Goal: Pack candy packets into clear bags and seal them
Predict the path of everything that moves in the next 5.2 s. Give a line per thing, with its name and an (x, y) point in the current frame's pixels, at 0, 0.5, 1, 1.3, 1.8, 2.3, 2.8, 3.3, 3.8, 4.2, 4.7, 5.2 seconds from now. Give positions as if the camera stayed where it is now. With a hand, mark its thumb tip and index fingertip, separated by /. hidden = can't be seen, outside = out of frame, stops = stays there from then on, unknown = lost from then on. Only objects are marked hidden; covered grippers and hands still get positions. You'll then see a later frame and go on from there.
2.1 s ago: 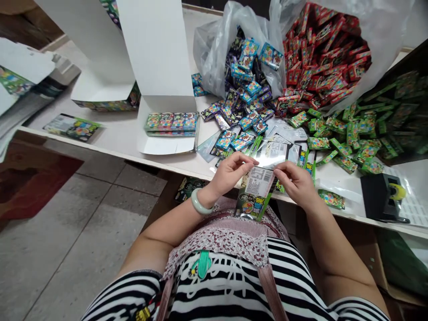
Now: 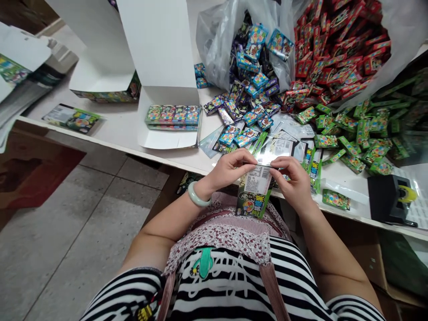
clear bag with green and black printed card: (255, 190) (257, 189) (258, 187) (257, 187) (257, 186) (264, 190) (256, 187) (257, 187) (241, 168) (247, 149) (252, 157) (251, 153)
green candy packet: hidden hidden hidden hidden hidden hidden hidden hidden hidden hidden (311, 150) (300, 156)
left hand: (256, 167)/(255, 167) (256, 164)/(254, 163) (254, 162)/(251, 157) (253, 161)/(250, 156) (252, 160)/(251, 156) (264, 164)/(261, 163) (258, 159)/(257, 163) (262, 165)/(256, 158) (233, 141)/(232, 135) (233, 150)/(225, 136) (248, 169)/(253, 143) (247, 171)/(251, 136)
right hand: (271, 170)/(269, 168) (285, 172)/(284, 164) (351, 190)/(347, 184) (354, 177)/(349, 172) (349, 175)/(345, 174) (312, 164)/(313, 165) (258, 160)/(267, 162) (259, 160)/(264, 159) (336, 138)/(334, 134) (355, 147)/(354, 147) (316, 154)/(314, 158) (299, 148)/(303, 137)

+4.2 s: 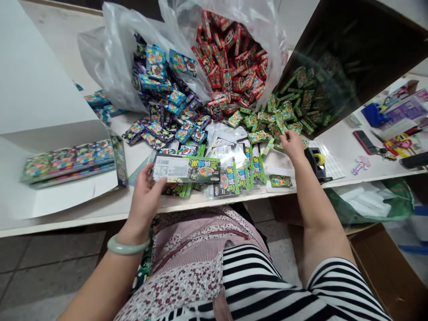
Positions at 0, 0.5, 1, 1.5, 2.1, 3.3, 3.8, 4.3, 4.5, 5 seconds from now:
clear bag with green and black printed card: (187, 169) (195, 175) (191, 172) (187, 177) (182, 179) (185, 180) (186, 182) (190, 186) (190, 186) (186, 179)
green candy packet: hidden (243, 151) (239, 159) (218, 164) (220, 169) (220, 166) (220, 174) (220, 178) (219, 180) hidden
left hand: (168, 177)/(155, 164) (195, 189)/(191, 162) (195, 192)/(184, 156) (190, 198)/(178, 158) (188, 201)/(175, 161) (189, 203)/(181, 163) (190, 204)/(181, 165) (192, 207)/(184, 167) (193, 207)/(185, 167) (193, 200)/(181, 164)
right hand: (279, 137)/(279, 136) (247, 154)/(250, 157) (235, 152)/(236, 141) (220, 179)/(208, 149) (221, 182)/(206, 157) (222, 178)/(210, 159) (221, 184)/(209, 166) (223, 190)/(212, 173) (220, 191)/(209, 173) (208, 177)/(209, 167)

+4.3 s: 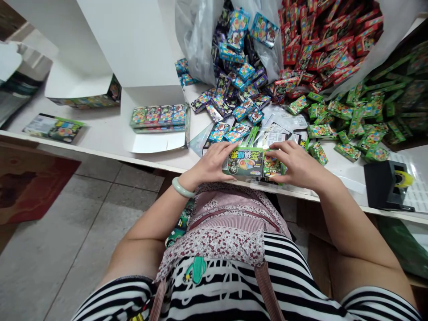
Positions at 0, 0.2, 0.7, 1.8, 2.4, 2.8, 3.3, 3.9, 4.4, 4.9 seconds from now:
clear bag with green and black printed card: (239, 161) (240, 162) (239, 154) (225, 148) (227, 155) (233, 152) (235, 158) (234, 156) (237, 162) (240, 158)
red candy packet: hidden hidden hidden (284, 108) (280, 146) (273, 148) (266, 155) (265, 155) (268, 162) (269, 157)
left hand: (236, 181)/(239, 143) (237, 182)/(240, 143) (239, 175)/(237, 139) (227, 167)/(221, 130) (228, 174)/(225, 138) (233, 173)/(230, 135) (234, 177)/(235, 140) (233, 177)/(233, 139) (234, 182)/(236, 144) (237, 179)/(238, 141)
right hand: (269, 176)/(264, 156) (267, 176)/(262, 155) (261, 158)/(263, 149) (287, 106)/(288, 106) (280, 145)/(281, 127) (277, 162)/(269, 138) (270, 167)/(259, 147) (268, 169)/(260, 148) (270, 178)/(265, 158) (260, 173)/(256, 146)

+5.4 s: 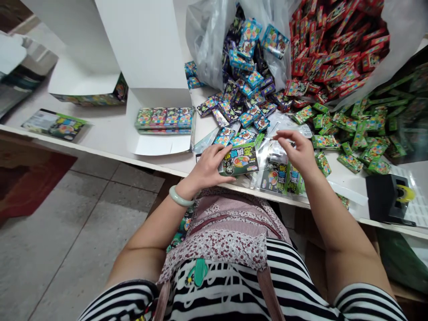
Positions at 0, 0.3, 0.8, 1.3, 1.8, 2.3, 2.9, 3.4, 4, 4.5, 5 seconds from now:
clear bag with green and black printed card: (234, 160) (231, 161) (227, 159) (233, 161) (240, 166) (242, 167) (240, 165) (241, 165) (222, 171) (219, 166) (228, 168)
purple candy packet: hidden hidden (268, 109) (286, 135) (283, 152) (278, 168) (274, 162) (277, 164) hidden hidden hidden
blue candy packet: (243, 137) (243, 137) (243, 137) (243, 137) (243, 137) (243, 137) (243, 137) (243, 137) (238, 142) (264, 142) (281, 150)
left hand: (237, 182)/(235, 145) (232, 182)/(230, 145) (230, 178)/(226, 142) (234, 181)/(233, 145) (238, 185)/(241, 150) (240, 187)/(244, 151) (240, 186)/(240, 149) (240, 187)/(239, 149) (220, 193)/(221, 156) (219, 189)/(217, 151) (227, 189)/(229, 153)
right hand: (276, 141)/(271, 134) (272, 111)/(270, 106) (262, 113)/(270, 100) (283, 134)/(287, 131) (284, 164)/(280, 143) (279, 178)/(265, 159) (274, 176)/(267, 154) (262, 179)/(263, 153) (245, 149)/(238, 137) (267, 140)/(263, 132) (277, 162)/(275, 150)

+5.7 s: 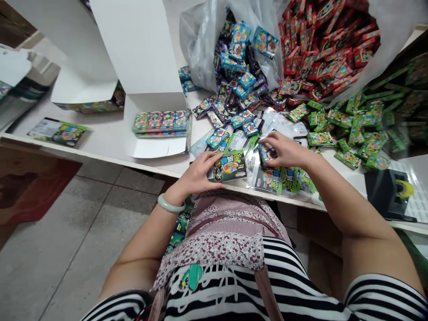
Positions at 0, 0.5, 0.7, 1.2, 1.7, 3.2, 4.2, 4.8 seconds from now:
clear bag with green and black printed card: (224, 167) (233, 170) (234, 171) (233, 170) (236, 168) (240, 161) (245, 192) (244, 193)
blue candy packet: (267, 154) (266, 170) (267, 171) (268, 168) (271, 153) hidden hidden hidden
left hand: (225, 188)/(225, 153) (232, 191)/(234, 154) (233, 193)/(236, 156) (232, 191)/(233, 154) (237, 190)/(235, 153) (243, 181)/(231, 146) (242, 176)/(239, 164) (244, 164)/(241, 164)
right hand: (267, 163)/(257, 143) (263, 180)/(251, 161) (264, 182)/(253, 164) (262, 183)/(255, 163) (262, 166)/(260, 144) (255, 176)/(256, 154) (261, 169)/(261, 169) (253, 166)/(259, 165)

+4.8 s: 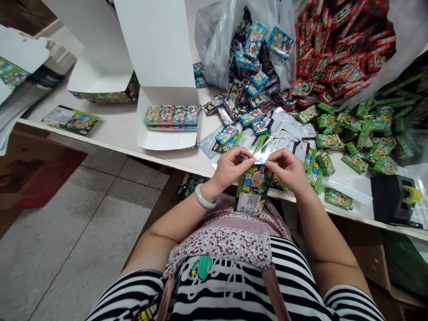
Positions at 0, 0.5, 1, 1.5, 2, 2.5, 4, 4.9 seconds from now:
left hand: (256, 159)/(252, 160) (256, 161)/(249, 164) (255, 163)/(248, 164) (248, 166)/(247, 165) (254, 162)/(248, 162) (251, 160)/(245, 162) (250, 162)/(250, 156) (249, 164)/(250, 156)
right hand: (264, 162)/(270, 162) (264, 164)/(267, 165) (260, 163)/(267, 166) (265, 171)/(264, 169) (266, 170)/(264, 168) (263, 168)/(262, 167) (358, 197)/(352, 184) (348, 174)/(345, 169)

